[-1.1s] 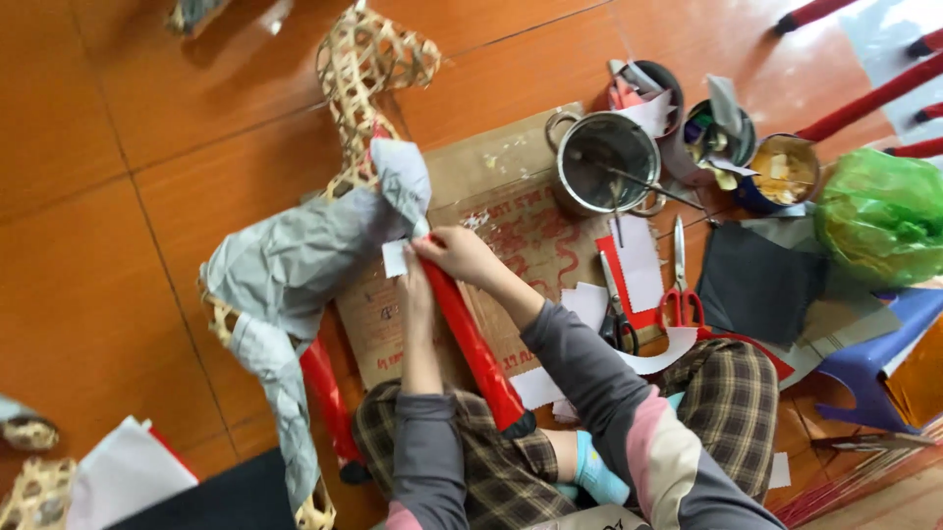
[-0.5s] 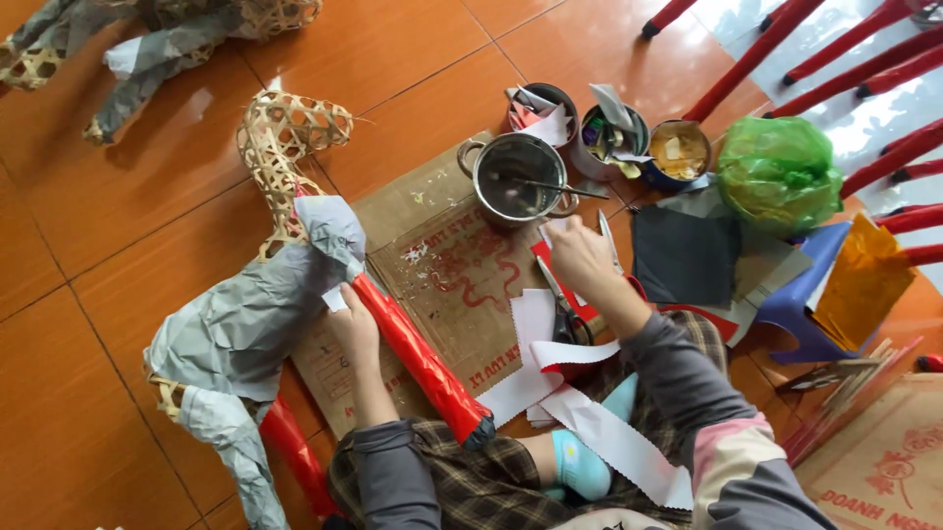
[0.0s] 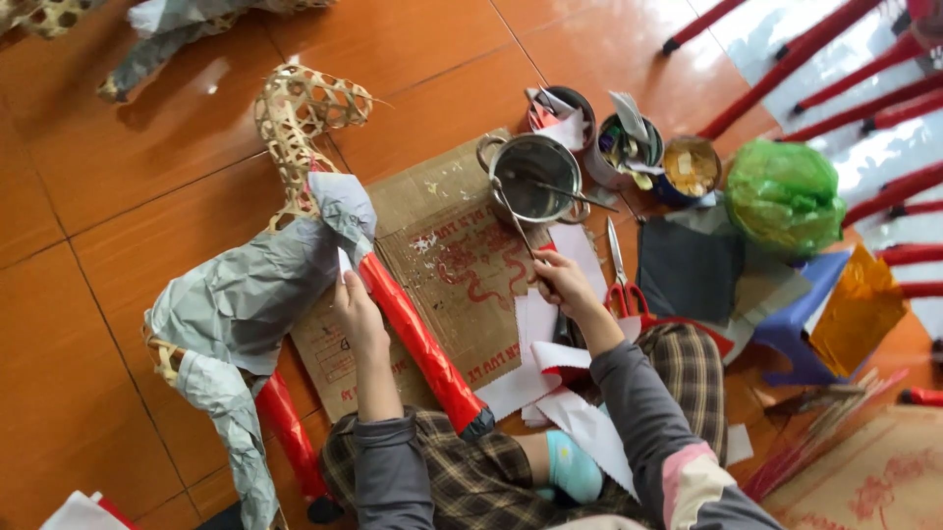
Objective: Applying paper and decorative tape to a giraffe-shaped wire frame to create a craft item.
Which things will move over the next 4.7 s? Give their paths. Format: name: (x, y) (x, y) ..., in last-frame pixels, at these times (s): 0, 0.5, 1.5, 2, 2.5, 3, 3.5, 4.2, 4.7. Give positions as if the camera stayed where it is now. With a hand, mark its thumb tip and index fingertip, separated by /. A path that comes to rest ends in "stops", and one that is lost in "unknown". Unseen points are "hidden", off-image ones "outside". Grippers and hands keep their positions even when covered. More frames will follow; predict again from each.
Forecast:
giraffe-shaped woven frame with grey paper and red legs: (273, 280) (245, 288) (234, 288) (237, 288) (245, 284) (248, 282) (243, 289) (291, 309) (378, 214)
small white paper piece: (343, 262) (325, 279) (324, 278) (326, 273) (335, 274) (339, 267) hidden hidden hidden
thin glue applicator stick: (517, 224) (421, 254) (523, 214) (548, 217) stops
left hand: (347, 270)/(345, 261) (315, 285)/(308, 263) (286, 303)/(306, 261) (287, 302)/(314, 258) (332, 285)/(342, 273) (345, 282)/(346, 272) (337, 284)/(331, 274) outside/(265, 526) (385, 389)/(385, 362)
right hand: (536, 261)/(532, 252) (470, 289)/(454, 269) (522, 245)/(510, 230) (348, 297)/(362, 287) (355, 263)/(364, 265) (360, 261)/(359, 268) (314, 237)/(335, 271) (490, 413)/(468, 371) (630, 315)/(625, 309)

